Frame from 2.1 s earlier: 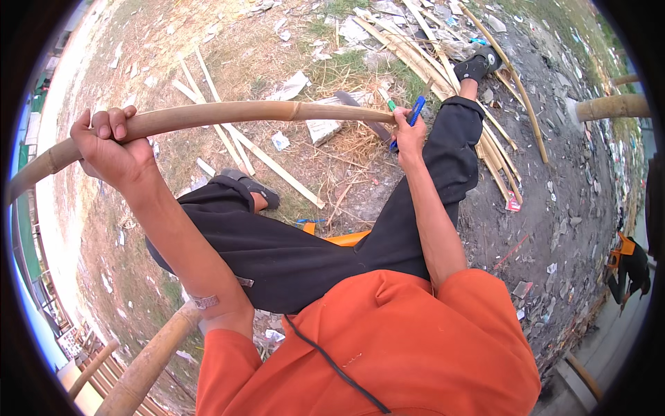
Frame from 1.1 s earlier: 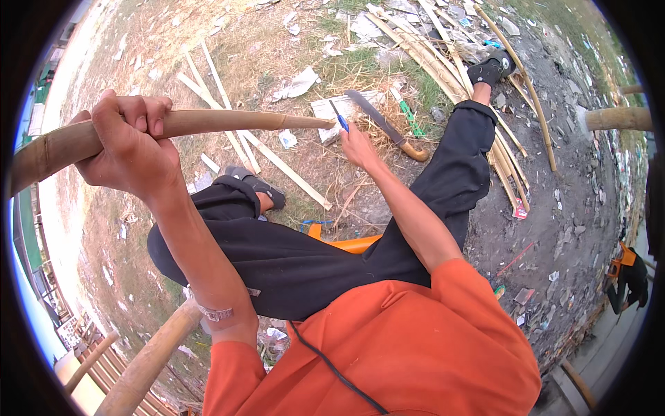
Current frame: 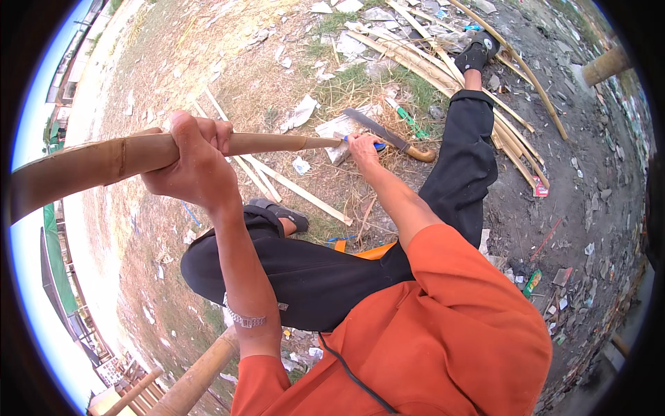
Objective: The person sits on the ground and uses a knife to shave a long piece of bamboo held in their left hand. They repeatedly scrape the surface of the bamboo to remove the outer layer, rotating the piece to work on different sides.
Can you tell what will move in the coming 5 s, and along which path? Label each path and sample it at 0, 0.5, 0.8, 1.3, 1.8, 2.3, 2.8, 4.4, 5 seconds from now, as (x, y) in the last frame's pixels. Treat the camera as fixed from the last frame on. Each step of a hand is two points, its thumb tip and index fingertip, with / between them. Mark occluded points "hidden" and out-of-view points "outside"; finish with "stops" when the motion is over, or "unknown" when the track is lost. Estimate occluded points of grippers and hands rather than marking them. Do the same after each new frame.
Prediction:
long split bamboo strip: (235, 144) (220, 151) (213, 138) (227, 117) (229, 114) (230, 119) (237, 120) (225, 118) (222, 124)
blue utility knife: (359, 140) (376, 190) stops
machete with wooden handle: (388, 134) (388, 134) (383, 139) (353, 148) (355, 150) (358, 155) (354, 159) (350, 155) (344, 162)
left hand: (185, 110)/(167, 126) (164, 129)/(161, 152) (168, 107)/(142, 122) (186, 88)/(164, 105) (186, 76)/(181, 100) (179, 87)/(178, 96) (182, 85)/(154, 95) (169, 85)/(153, 97) (162, 90)/(152, 101)
right hand: (359, 145)/(358, 137) (385, 159)/(395, 156) (411, 158)/(411, 144) (375, 169)/(381, 168) (378, 168)/(383, 170) (378, 173)/(384, 174) (380, 174)/(385, 172) (377, 164)/(381, 165) (371, 165)/(377, 166)

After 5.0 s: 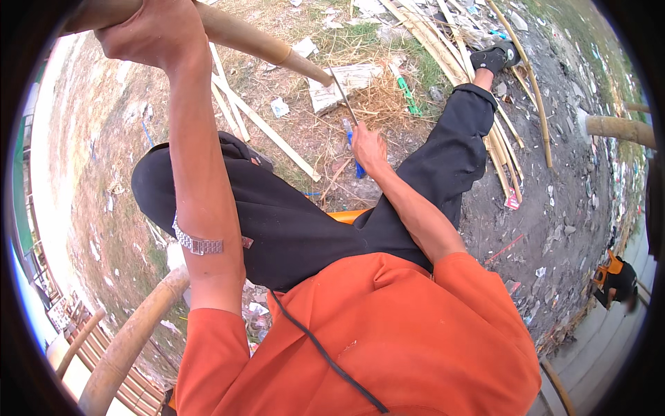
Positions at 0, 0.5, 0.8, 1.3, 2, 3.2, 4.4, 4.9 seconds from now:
long split bamboo strip: (218, 27) (221, 28) (226, 28) (234, 30) (245, 30) (228, 39) (219, 55) (228, 51)
blue utility knife: (353, 149) (353, 149) (353, 149) (353, 149) (353, 149) (353, 149) (311, 90) (333, 83)
machete with wooden handle: (349, 108) (357, 98) (359, 109) (363, 83) (352, 102) (374, 104) stops
left hand: outside outside outside outside outside outside/(155, 13) (151, 27)/(142, 55) (158, 19)/(141, 53)
right hand: (356, 123)/(361, 126) (365, 120)/(371, 126) (366, 123)/(371, 127) (367, 108)/(368, 112) (364, 118)/(367, 127) (373, 114)/(379, 115) (316, 116)/(321, 107) (333, 92)/(338, 95)

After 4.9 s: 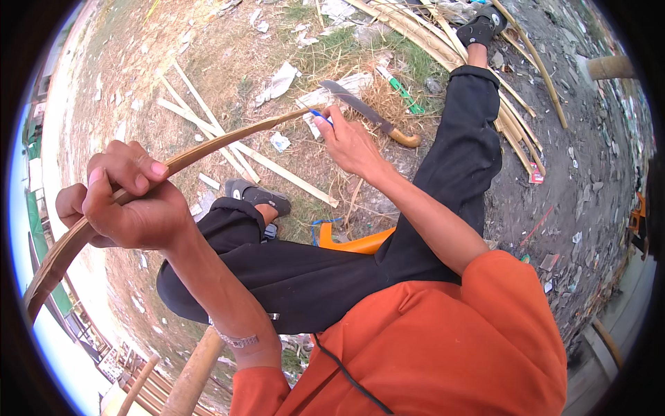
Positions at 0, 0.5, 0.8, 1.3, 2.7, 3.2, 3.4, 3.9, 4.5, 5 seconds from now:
blue utility knife: (320, 116) (311, 119) (312, 116) (333, 110) (322, 119) (325, 125) (324, 123) (321, 117) (310, 128) (330, 125)
left hand: (97, 167)/(102, 203) (95, 168)/(107, 206) (98, 161)/(112, 207) (97, 151)/(105, 178) (88, 155)/(89, 184) (90, 162)/(95, 189) (93, 158)/(98, 189) (92, 163)/(101, 197) (97, 166)/(101, 201) (98, 159)/(100, 182)
right hand: (325, 122)/(332, 122) (314, 127)/(323, 127) (318, 123)/(325, 124) (336, 118)/(342, 118) (327, 132)/(335, 131) (328, 136)/(335, 134) (329, 131)/(335, 130) (331, 127)/(336, 125) (318, 137)/(325, 137) (330, 136)/(335, 134)

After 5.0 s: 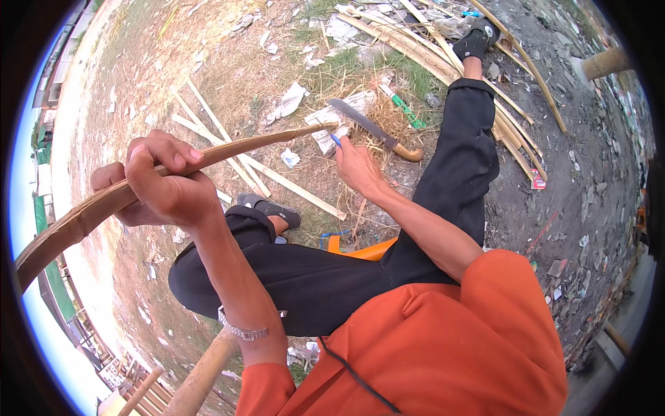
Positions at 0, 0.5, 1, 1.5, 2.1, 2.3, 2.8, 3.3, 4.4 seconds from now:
long split bamboo strip: (211, 156) (212, 123) (223, 108) (218, 103) (211, 138) (201, 141) (247, 167) (240, 166) (230, 187)
blue utility knife: (337, 140) (358, 136) (385, 145) (392, 157) (365, 140) (360, 145) (322, 160) (329, 145) (315, 146)
left hand: (138, 144)/(138, 163) (133, 58)/(123, 72) (154, 62)/(141, 70) (146, 85)/(152, 66) (131, 102)/(149, 107) (164, 86)/(162, 101) (188, 182)/(202, 203) (166, 177)/(188, 208) (167, 199)/(188, 223)
right hand: (337, 150)/(342, 149) (354, 141)/(361, 143) (380, 151)/(384, 157) (387, 160)/(389, 166) (364, 148)/(369, 148) (357, 148)/(362, 151) (324, 168)/(330, 162) (328, 154)/(334, 152) (318, 153)/(325, 152)

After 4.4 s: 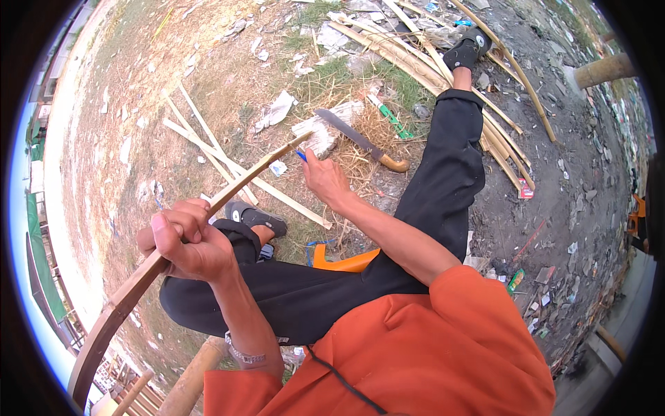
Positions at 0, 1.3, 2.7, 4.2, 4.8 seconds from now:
long split bamboo strip: (216, 203) (227, 209) (186, 197) (226, 218) (249, 213)
blue utility knife: (302, 156) (305, 161) (325, 145) (296, 150) (319, 146)
left hand: (156, 214)/(176, 236) (196, 258)/(216, 272) (236, 166)/(244, 188) (182, 251)/(203, 250) (198, 247)/(221, 247)
right hand: (305, 163)/(312, 162) (308, 157)/(326, 181) (330, 148)/(335, 160) (298, 153)/(305, 161) (323, 153)/(329, 163)

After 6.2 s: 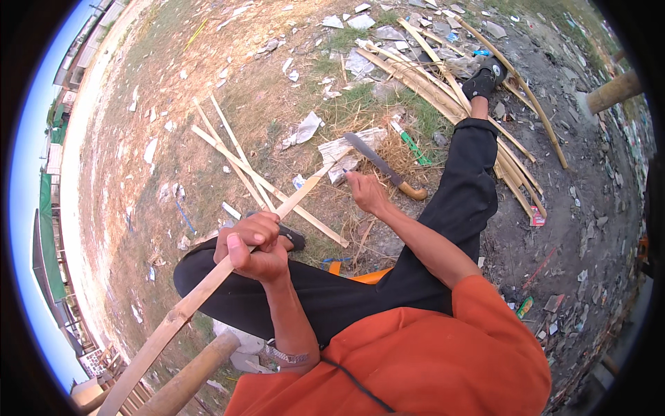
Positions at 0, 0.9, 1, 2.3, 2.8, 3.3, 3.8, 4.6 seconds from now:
long split bamboo strip: (281, 212) (280, 209) (280, 210) (283, 210) (274, 211) (268, 210) (271, 213) (266, 208)
blue utility knife: (345, 173) (341, 171) (341, 173) (349, 160) (353, 161) (338, 176) (337, 172) (357, 155)
left hand: (232, 237)/(255, 241) (228, 234)/(253, 240) (229, 234)/(255, 239) (234, 236)/(256, 240) (220, 232)/(245, 238) (207, 228)/(237, 236) (214, 228)/(241, 235) (215, 229)/(240, 234)
right hand: (351, 170)/(355, 182) (344, 171)/(350, 187) (343, 173)/(349, 189) (354, 161)/(358, 173) (358, 159)/(363, 170) (338, 179)/(347, 193) (341, 171)/(348, 182) (359, 158)/(364, 167)

